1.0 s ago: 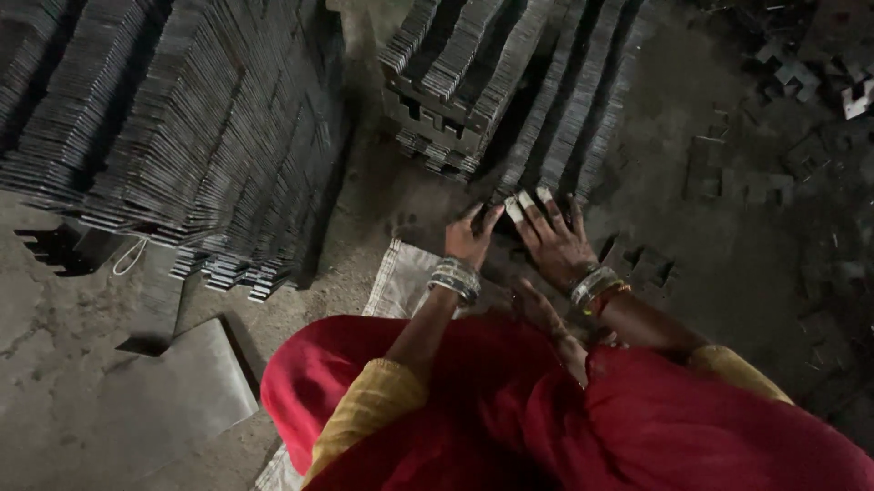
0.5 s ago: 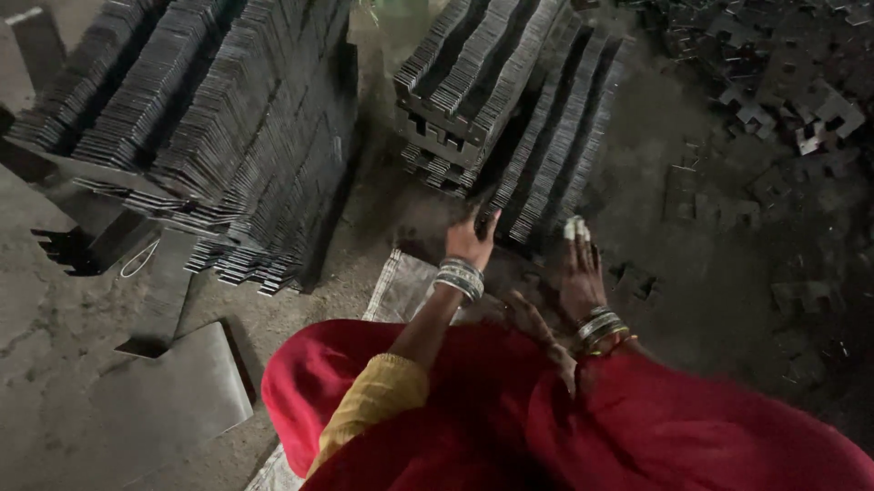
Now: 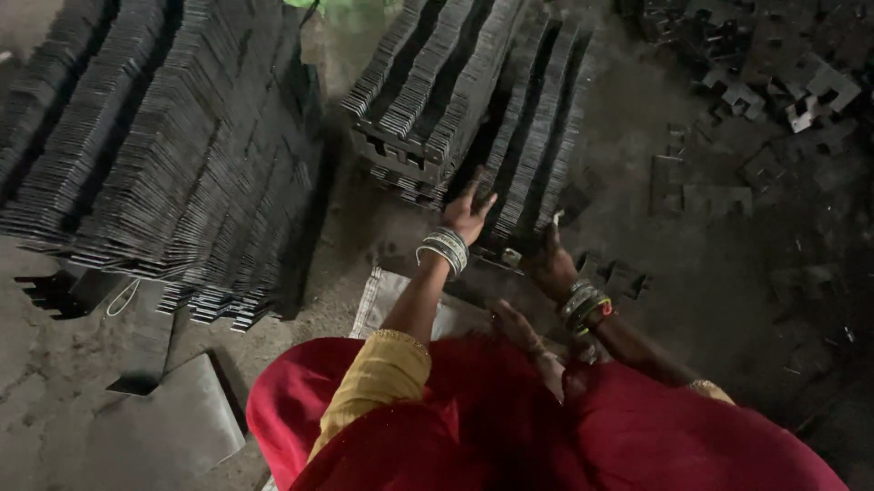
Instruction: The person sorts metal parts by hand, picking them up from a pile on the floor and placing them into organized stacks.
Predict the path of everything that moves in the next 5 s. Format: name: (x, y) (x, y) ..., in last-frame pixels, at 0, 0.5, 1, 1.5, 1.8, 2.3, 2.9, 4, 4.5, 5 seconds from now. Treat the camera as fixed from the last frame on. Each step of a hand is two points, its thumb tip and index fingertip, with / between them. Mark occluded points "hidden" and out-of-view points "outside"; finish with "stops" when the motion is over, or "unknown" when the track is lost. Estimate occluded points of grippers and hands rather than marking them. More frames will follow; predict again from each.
low row of E-shaped metal plates: (535, 134) (541, 137) (541, 140) (534, 139) (530, 130) (536, 145) (548, 176) (538, 177) (549, 167) (544, 171)
left hand: (493, 198)/(480, 166) (493, 202)/(480, 171) (497, 206)/(482, 169) (514, 239)/(504, 197) (504, 235)/(499, 196) (499, 276)/(518, 204) (502, 305)/(472, 251) (486, 294)/(473, 235) (481, 251)/(527, 213) (469, 255)/(520, 217)
right hand: (525, 260)/(548, 220) (530, 260)/(555, 214) (532, 266)/(543, 218) (511, 307)/(517, 249) (528, 286)/(540, 234) (668, 201)/(673, 166) (627, 60)/(632, 59) (610, 86)/(634, 71) (587, 161)/(586, 153) (620, 168)/(613, 160)

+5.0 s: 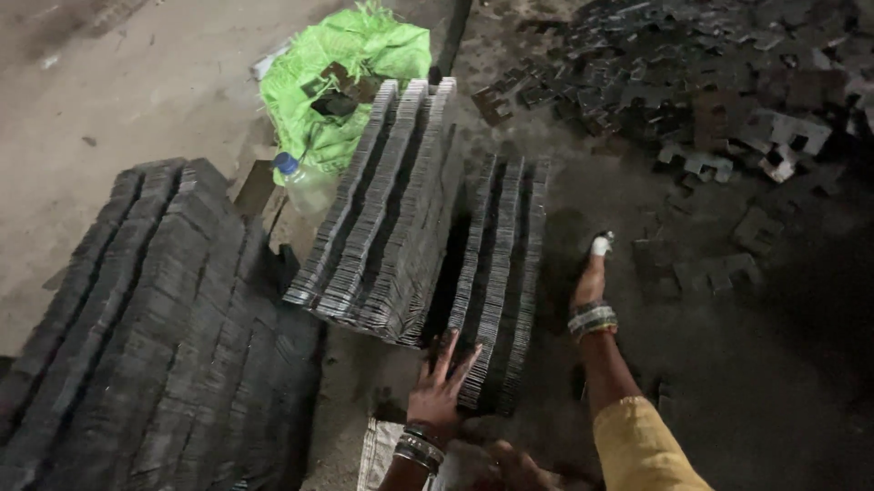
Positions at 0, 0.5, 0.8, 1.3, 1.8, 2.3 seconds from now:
low row of E-shaped metal plates: (500, 280) (503, 279) (499, 278) (498, 272) (498, 270) (505, 253)
left hand: (440, 391)/(478, 344) (440, 390)/(479, 345) (437, 383)/(477, 342) (441, 388)/(475, 338) (464, 402)/(471, 338) (455, 347)/(440, 321)
right hand: (579, 252)/(575, 241) (552, 268)/(553, 254) (548, 279)/(542, 265) (540, 301)/(533, 284) (553, 313)/(540, 300) (535, 337)/(536, 315)

